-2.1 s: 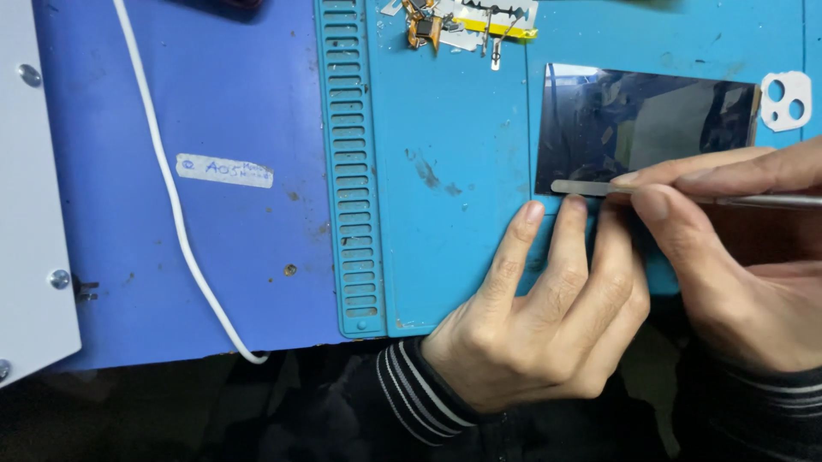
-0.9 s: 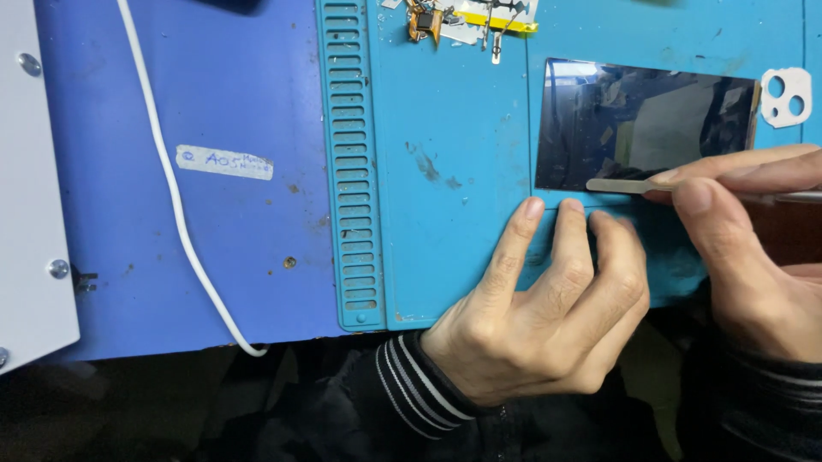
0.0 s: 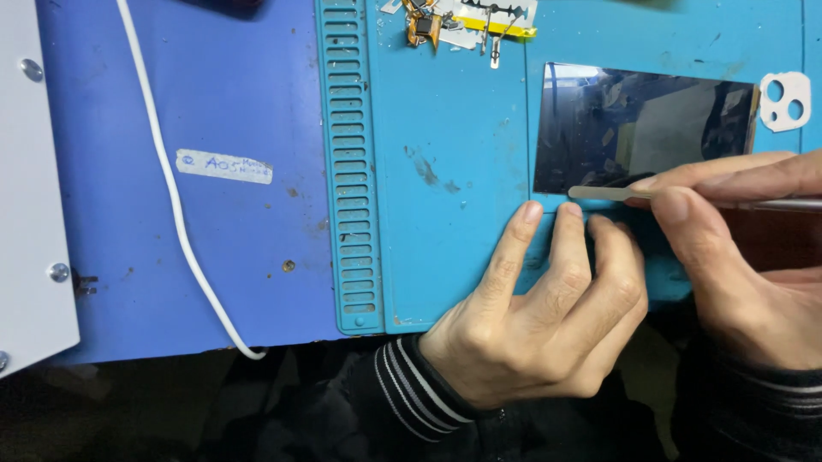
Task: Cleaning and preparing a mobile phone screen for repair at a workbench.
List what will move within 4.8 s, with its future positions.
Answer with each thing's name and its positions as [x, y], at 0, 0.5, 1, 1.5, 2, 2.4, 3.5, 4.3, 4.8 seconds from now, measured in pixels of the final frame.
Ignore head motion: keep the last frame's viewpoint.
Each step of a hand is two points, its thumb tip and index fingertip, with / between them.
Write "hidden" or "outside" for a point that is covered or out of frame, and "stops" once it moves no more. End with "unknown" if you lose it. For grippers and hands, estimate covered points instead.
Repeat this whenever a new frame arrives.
flat metal scraper tool: [706, 200] [702, 200] [700, 202] [691, 200] [693, 200] [693, 201] [676, 198] [778, 172] hidden
left hand: [616, 253]/[615, 230] [616, 252]/[614, 231] [612, 249]/[609, 235] [611, 248]/[610, 234] [615, 251]/[609, 236] [615, 251]/[608, 236] [616, 246]/[605, 236] [622, 250]/[628, 234] outside
right hand: [669, 199]/[706, 188] [671, 197]/[700, 189] [666, 203]/[707, 186] [655, 201]/[684, 186] [653, 198]/[686, 187] [656, 198]/[671, 194] [645, 200]/[669, 184] outside/[776, 148] outside

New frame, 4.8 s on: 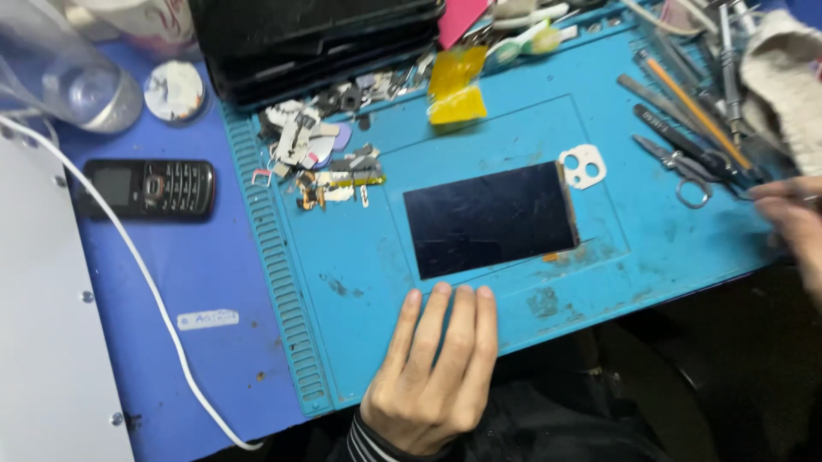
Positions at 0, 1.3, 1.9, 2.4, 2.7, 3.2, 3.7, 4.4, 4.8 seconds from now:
white cleaning cloth: [786, 83] [691, 294] [543, 354] [503, 365] [513, 352] [546, 340] [521, 260] [559, 254] [556, 260]
left hand: [478, 314]/[485, 291] [530, 363]/[528, 291] [514, 347]/[489, 325] [489, 324]/[469, 301] [505, 328]/[503, 301] [506, 339]/[506, 329] [482, 307]/[490, 277] [486, 303]/[492, 283] [488, 304]/[490, 290]
right hand: [785, 204]/[760, 208] [679, 322]/[672, 266] [546, 330]/[539, 294] [513, 368]/[511, 358] [564, 330]/[530, 329] [526, 357]/[520, 336] [550, 276]/[503, 254] [544, 261]/[547, 257] [544, 264]/[558, 279]

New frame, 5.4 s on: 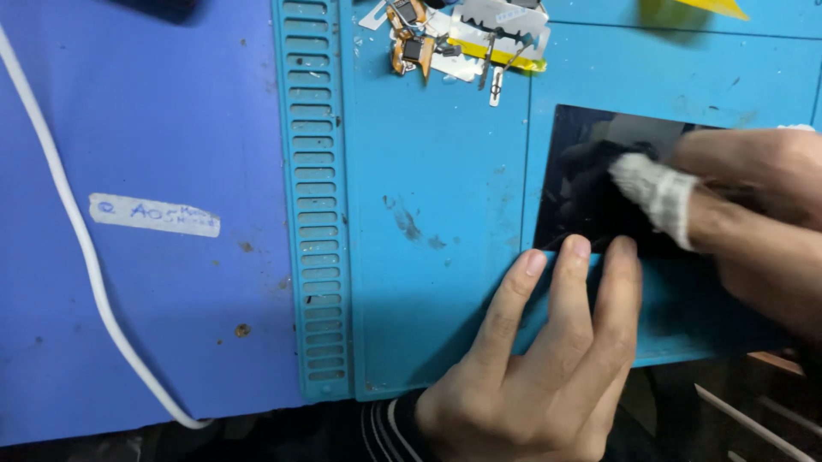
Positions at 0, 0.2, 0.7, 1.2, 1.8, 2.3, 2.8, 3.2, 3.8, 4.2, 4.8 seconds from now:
white cleaning cloth: [661, 199] [686, 210] [682, 214] [690, 216] [658, 200] [666, 203] [656, 199] [648, 213] [635, 202] [608, 191] [626, 225]
left hand: [606, 289]/[619, 271] [610, 285]/[625, 266] [613, 287]/[627, 259] [601, 284]/[628, 266] [609, 288]/[628, 261] [614, 293]/[632, 263] [613, 302]/[624, 267] [611, 305]/[618, 267] [612, 304]/[620, 267] [602, 295]/[618, 264] [606, 301]/[621, 278]
right hand: [660, 232]/[615, 200] [684, 236]/[632, 213] [699, 255]/[629, 220] [667, 244]/[652, 212] [663, 211]/[623, 183] [652, 211]/[654, 243] [660, 241]/[620, 194] [650, 225]/[632, 200] [654, 242]/[595, 202] [640, 217]/[573, 183] [636, 273]/[590, 222]

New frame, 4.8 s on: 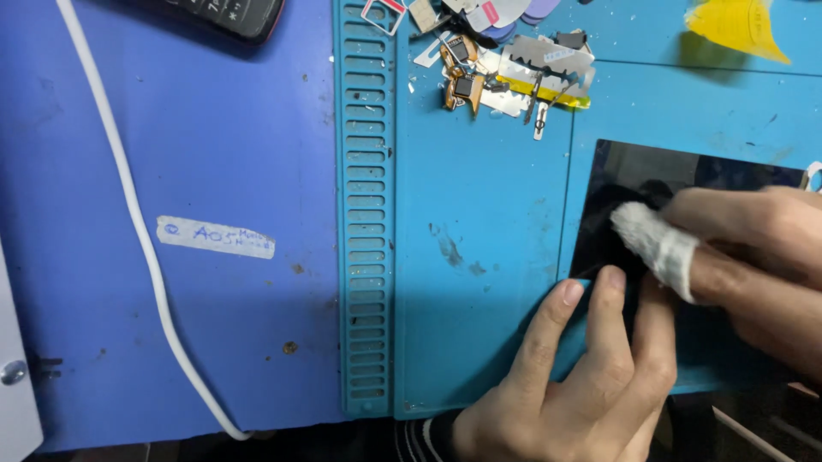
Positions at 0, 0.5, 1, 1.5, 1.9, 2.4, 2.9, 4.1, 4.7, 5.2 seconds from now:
white cleaning cloth: [661, 248] [626, 285] [630, 244] [638, 224] [636, 247] [641, 193] [633, 185] [681, 192] [743, 201] [695, 227]
left hand: [640, 320]/[656, 299] [642, 325]/[656, 308] [654, 332]/[646, 307] [649, 339]/[672, 305] [663, 334]/[668, 307] [663, 316]/[678, 287] [671, 329]/[671, 288] [658, 327]/[684, 295] [647, 330]/[688, 307] [643, 325]/[680, 303]
right hand: [668, 293]/[627, 243] [625, 208]/[624, 206] [649, 286]/[606, 243] [642, 251]/[633, 244] [677, 288]/[642, 262] [677, 221]/[669, 199] [652, 213]/[667, 199] [703, 213]/[717, 174] [757, 252]/[750, 210] [720, 264]/[731, 216]

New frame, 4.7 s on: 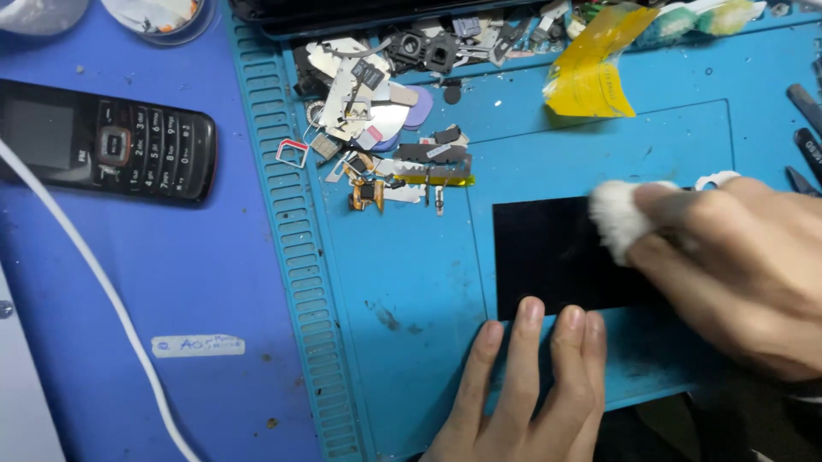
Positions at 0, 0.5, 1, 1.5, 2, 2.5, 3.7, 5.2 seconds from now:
white cleaning cloth: [625, 219] [587, 249] [575, 255] [570, 262] [588, 226] [664, 227] [678, 231] [631, 275]
left hand: [575, 343]/[596, 319] [568, 340]/[589, 317] [569, 340]/[586, 315] [577, 351]/[586, 316] [564, 347]/[590, 323] [556, 352]/[589, 324] [559, 353]/[589, 324] [562, 359]/[589, 324]
right hand: [650, 260]/[629, 228] [616, 277]/[610, 236] [598, 274]/[595, 240] [602, 289]/[582, 262] [610, 239]/[613, 227] [685, 264]/[655, 227] [700, 277]/[674, 230] [654, 286]/[644, 267]

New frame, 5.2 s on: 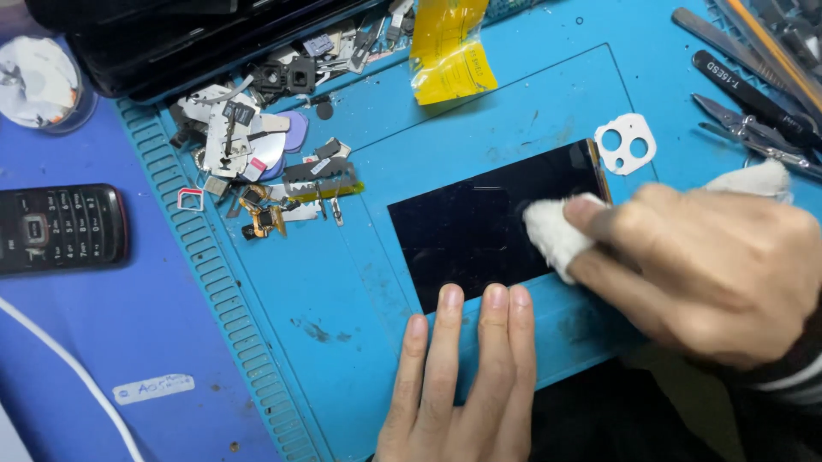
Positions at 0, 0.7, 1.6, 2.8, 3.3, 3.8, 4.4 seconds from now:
white cleaning cloth: [563, 235] [600, 221] [583, 184] [561, 228] [566, 230] [571, 218] [614, 213]
left hand: [509, 334]/[522, 294] [504, 336]/[520, 300] [502, 325]/[519, 296] [493, 313]/[507, 292] [491, 317]/[509, 295] [494, 311]/[510, 292] [498, 311]/[515, 297]
right hand: [589, 240]/[570, 224] [653, 265]/[592, 208] [616, 204]/[591, 194] [595, 256]/[554, 230] [632, 276]/[581, 243] [629, 269]/[588, 229] [584, 231]/[629, 251]

